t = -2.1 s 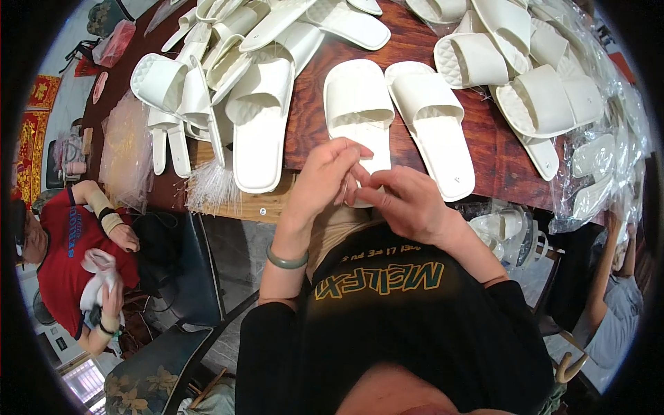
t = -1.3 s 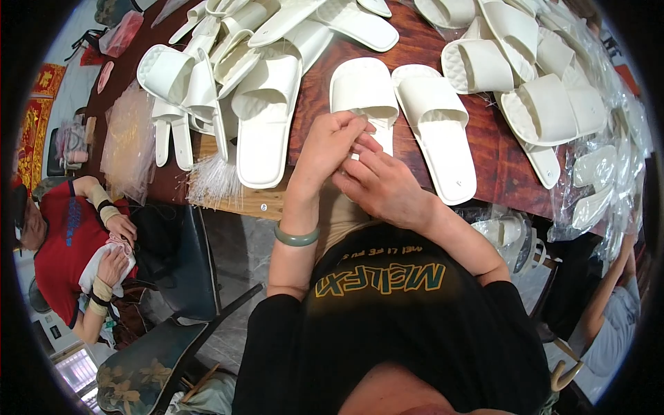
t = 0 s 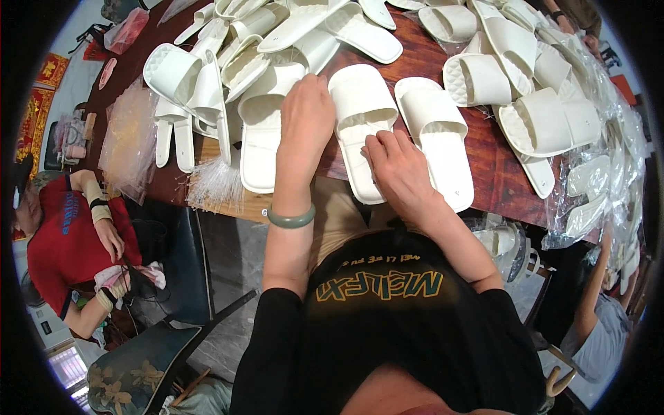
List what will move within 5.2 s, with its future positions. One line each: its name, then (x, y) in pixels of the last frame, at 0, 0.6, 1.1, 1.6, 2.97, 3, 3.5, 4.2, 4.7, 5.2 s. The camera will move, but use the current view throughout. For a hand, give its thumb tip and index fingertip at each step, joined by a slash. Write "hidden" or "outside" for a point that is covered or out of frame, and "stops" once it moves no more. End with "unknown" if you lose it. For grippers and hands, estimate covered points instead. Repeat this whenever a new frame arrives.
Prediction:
thin clear plastic tie: (351, 124) (353, 127) (354, 123) (350, 118) (474, 146) (473, 146) (421, 109) (426, 104) (424, 101) (403, 53)
left hand: (326, 73)/(320, 91) (337, 69)/(321, 75) (337, 73)/(333, 77) (318, 74)/(320, 73) (406, 77)/(403, 82) (406, 77)/(402, 81) (410, 76)/(411, 82) (429, 94)/(429, 99) (426, 90)/(427, 95) (397, 52)/(402, 54)
right hand: (370, 155)/(373, 143) (368, 155)/(375, 149) (372, 158)/(373, 144) (371, 147)/(375, 136) (450, 175)/(446, 173) (454, 173)/(451, 173) (436, 154)/(441, 164) (432, 133)/(438, 136) (430, 134)/(434, 133) (409, 63)/(407, 54)

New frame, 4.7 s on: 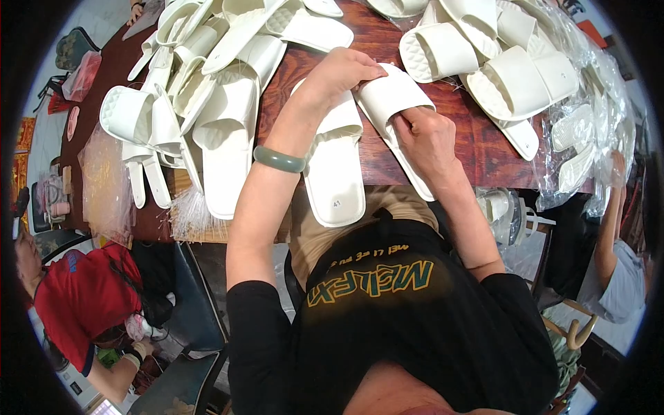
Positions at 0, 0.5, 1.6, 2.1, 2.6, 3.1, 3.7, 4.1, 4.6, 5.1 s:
thin clear plastic tie: (386, 85) (353, 40) (353, 42) (352, 44) stops
left hand: (385, 74)/(389, 77) (347, 40)/(353, 41) (341, 41)/(346, 40) (337, 41)/(343, 44) (333, 44)/(341, 53) (335, 47)/(343, 57) (328, 46)/(334, 55) (330, 47)/(332, 58) (333, 45)/(337, 59) (333, 46)/(340, 58)
right hand: (398, 118)/(403, 116) (361, 50)/(358, 40) (366, 46)/(364, 45) (366, 49)/(364, 47) (365, 49)/(362, 48) stops

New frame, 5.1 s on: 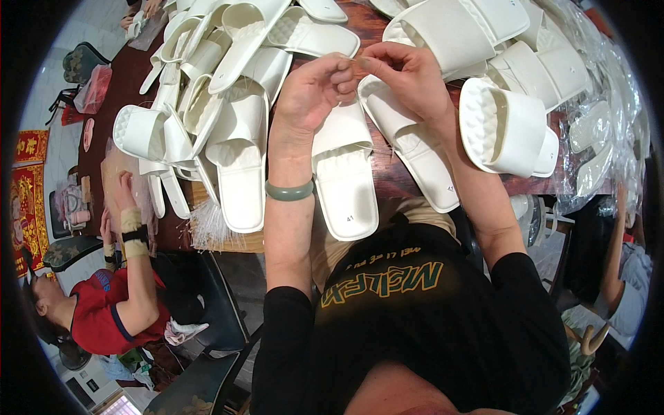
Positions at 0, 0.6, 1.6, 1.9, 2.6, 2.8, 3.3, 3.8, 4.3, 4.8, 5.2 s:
white slide slipper: (343, 161) (343, 161) (343, 161) (339, 143) (137, 107) (149, 102) (143, 113) stops
white slide slipper: (409, 139) (409, 139) (409, 139) (409, 139) (174, 101) (169, 87) (175, 94) stops
white slide slipper: (514, 130) (514, 130) (514, 130) (514, 130) (514, 130) (514, 130) (514, 130) (451, 162) (411, 172) (346, 146) (340, 148)
white slide slipper: (459, 28) (459, 28) (459, 28) (459, 28) (459, 28) (459, 28) (459, 28) (459, 28) (451, 62) (435, 117) (413, 117)
thin clear plastic tie: hidden hidden hidden hidden hidden hidden hidden hidden (464, 117) (388, 150) (382, 152)
left hand: (336, 57)/(343, 69) (336, 57)/(342, 68) (379, 171)/(328, 161) (400, 125)/(372, 133) (135, 101)/(145, 103) (135, 99)/(136, 103) (482, 141)/(479, 93) (466, 138)/(446, 124) (424, 147)/(420, 144) (374, 134)/(375, 129) (342, 152)/(344, 113)
right hand: (368, 58)/(363, 57) (368, 59)/(365, 58) (382, 42)/(375, 37) (391, 34)/(381, 28) (353, 71)/(351, 63) (332, 98)/(329, 94) (349, 199)/(345, 191) (361, 258)/(351, 248) (459, 105)/(462, 87) (396, 135)/(402, 126) (424, 157)/(419, 128)

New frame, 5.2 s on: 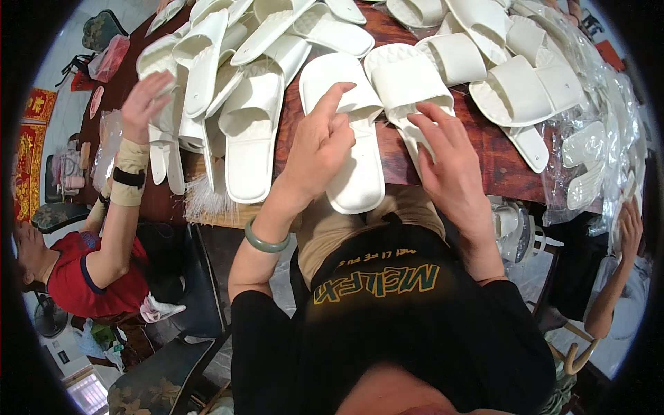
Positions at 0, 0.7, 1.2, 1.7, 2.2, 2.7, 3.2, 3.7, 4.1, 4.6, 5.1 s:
thin clear plastic tie: (384, 139) (371, 138) (367, 157) (342, 147) (345, 140) (325, 141) (336, 135) (397, 127) (410, 128) (407, 157) (395, 93)
left hand: (349, 128)/(354, 96) (374, 208)/(391, 214) (350, 153)/(368, 159) (340, 128)/(355, 135) (339, 125)/(354, 136) (310, 81)/(300, 95) (302, 73)/(296, 78) (340, 48)/(340, 54) (395, 59)/(389, 70) (393, 58)/(390, 69) (388, 51)/(385, 63)
right hand: (422, 143)/(420, 115) (369, 140)/(371, 136) (382, 162)/(379, 151) (347, 188)/(335, 173) (361, 167)/(354, 150) (353, 146)/(353, 143) (367, 153)/(367, 148) (432, 139)/(428, 139) (439, 135)/(437, 135) (437, 160)/(438, 172) (416, 116)/(427, 122)

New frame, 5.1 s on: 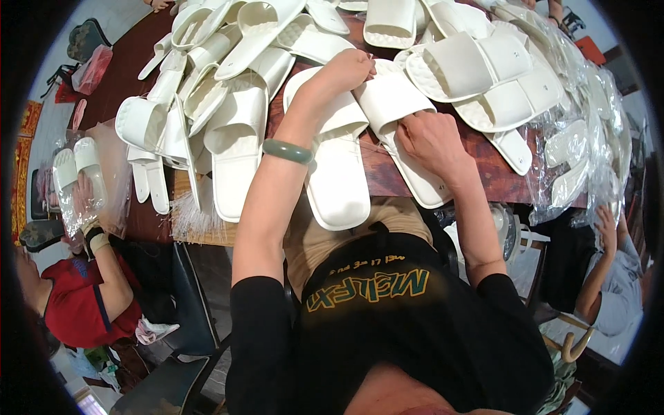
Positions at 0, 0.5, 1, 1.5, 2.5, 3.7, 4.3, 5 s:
thin clear plastic tie: (380, 104) (386, 86) (374, 71) (358, 54) (365, 54) (365, 54) (363, 56) (375, 58)
left hand: (372, 62)/(369, 73) (391, 70)/(389, 78) (375, 58)/(379, 65) (338, 41)/(346, 43) (355, 56)/(361, 68) (352, 56)/(357, 68) (352, 62)/(355, 72) (371, 60)/(370, 75)
right hand: (401, 127)/(412, 132) (397, 121)/(401, 117) (412, 129)/(416, 128) (368, 58)/(362, 57) (371, 61)/(369, 55) (373, 59)/(371, 56) (372, 62)/(368, 57) (383, 65)/(381, 58)

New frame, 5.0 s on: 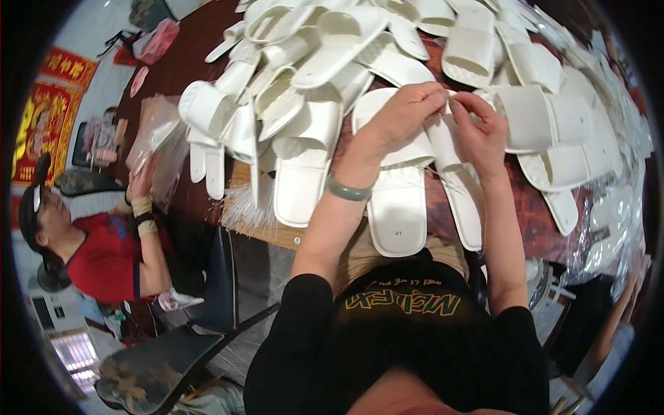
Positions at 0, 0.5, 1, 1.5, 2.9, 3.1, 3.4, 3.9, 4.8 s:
white slide slipper: (395, 174) (395, 174) (395, 174) (395, 174) (379, 162) (374, 163) (360, 199) (201, 164) (216, 64)
white slide slipper: (456, 176) (456, 176) (456, 176) (456, 176) (456, 176) (456, 176) (433, 215) (261, 116) (256, 61)
left hand: (446, 98)/(442, 113) (445, 96)/(440, 112) (316, 30)/(339, 44) (387, 243)/(392, 227) (418, 152)/(396, 157) (407, 154)/(386, 158) (366, 190)/(371, 176) (167, 111)/(180, 109) (222, 70)/(217, 78)
right hand: (456, 104)/(454, 96) (450, 102)/(447, 96) (453, 94)/(453, 84) (472, 91)/(467, 85) (454, 99)/(455, 96) (457, 99)/(456, 94) (458, 89)/(448, 89) (415, 114)/(416, 110) (378, 153)/(383, 150)

